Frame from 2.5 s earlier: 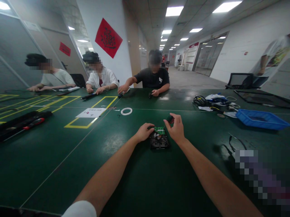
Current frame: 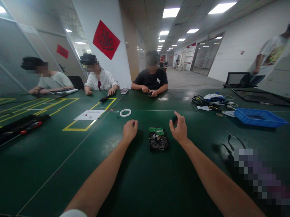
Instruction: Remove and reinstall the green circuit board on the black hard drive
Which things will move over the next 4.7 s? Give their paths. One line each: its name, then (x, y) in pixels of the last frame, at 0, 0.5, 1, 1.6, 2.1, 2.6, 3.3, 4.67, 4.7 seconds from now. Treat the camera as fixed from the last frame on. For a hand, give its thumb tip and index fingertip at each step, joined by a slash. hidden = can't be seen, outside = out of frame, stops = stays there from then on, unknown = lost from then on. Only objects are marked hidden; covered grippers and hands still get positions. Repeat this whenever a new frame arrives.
screwdriver with dark green handle: (174, 121) (181, 128) (180, 129) (179, 135) (170, 136) (172, 133) (172, 135) (175, 132) (175, 131)
left hand: (137, 122)/(138, 123) (135, 126)/(134, 126) (133, 126)/(135, 126) (147, 125)/(146, 123) (157, 128)/(156, 122) (156, 124)/(154, 121) (153, 130)/(154, 127) stops
right hand: (171, 121)/(175, 111) (179, 123)/(183, 119) (178, 123)/(181, 120) (171, 123)/(173, 124) (157, 127)/(157, 127) (160, 126)/(160, 127) (162, 134)/(162, 134) (170, 127)/(168, 122) (171, 126)/(169, 120)

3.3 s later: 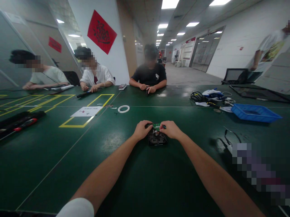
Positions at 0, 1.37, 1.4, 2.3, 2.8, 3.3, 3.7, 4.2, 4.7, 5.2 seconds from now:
screwdriver with dark green handle: (171, 130) (174, 127) (173, 126) (172, 115) (166, 116) (166, 116) (165, 117) (166, 116) (164, 119) (165, 119)
left hand: (152, 125)/(153, 123) (152, 125)/(153, 123) (152, 125)/(153, 123) (150, 126)/(151, 125) (151, 126)/(151, 124) (151, 126)/(151, 124) (151, 126)/(151, 124) (150, 133)/(152, 124) (150, 136)/(152, 124) (151, 137)/(152, 124)
right hand: (161, 129)/(161, 129) (169, 122)/(167, 117) (169, 121)/(168, 116) (170, 117)/(169, 109) (164, 119)/(164, 112) (164, 118)/(164, 111) (163, 119)/(162, 111) (164, 115)/(162, 109) (165, 113)/(162, 111) (166, 112)/(162, 111)

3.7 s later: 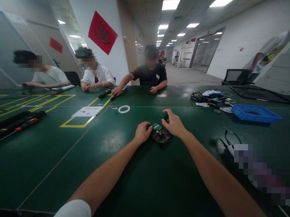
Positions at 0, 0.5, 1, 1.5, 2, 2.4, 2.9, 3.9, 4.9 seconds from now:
left hand: (151, 127)/(151, 125) (151, 134)/(152, 125) (151, 137)/(152, 124) stops
right hand: (163, 120)/(162, 112) (164, 116)/(162, 109) (166, 114)/(162, 111) (166, 113)/(162, 111) (166, 112)/(162, 113) (166, 112)/(162, 112) (168, 111)/(164, 113) (166, 114)/(165, 114) (167, 114)/(164, 116)

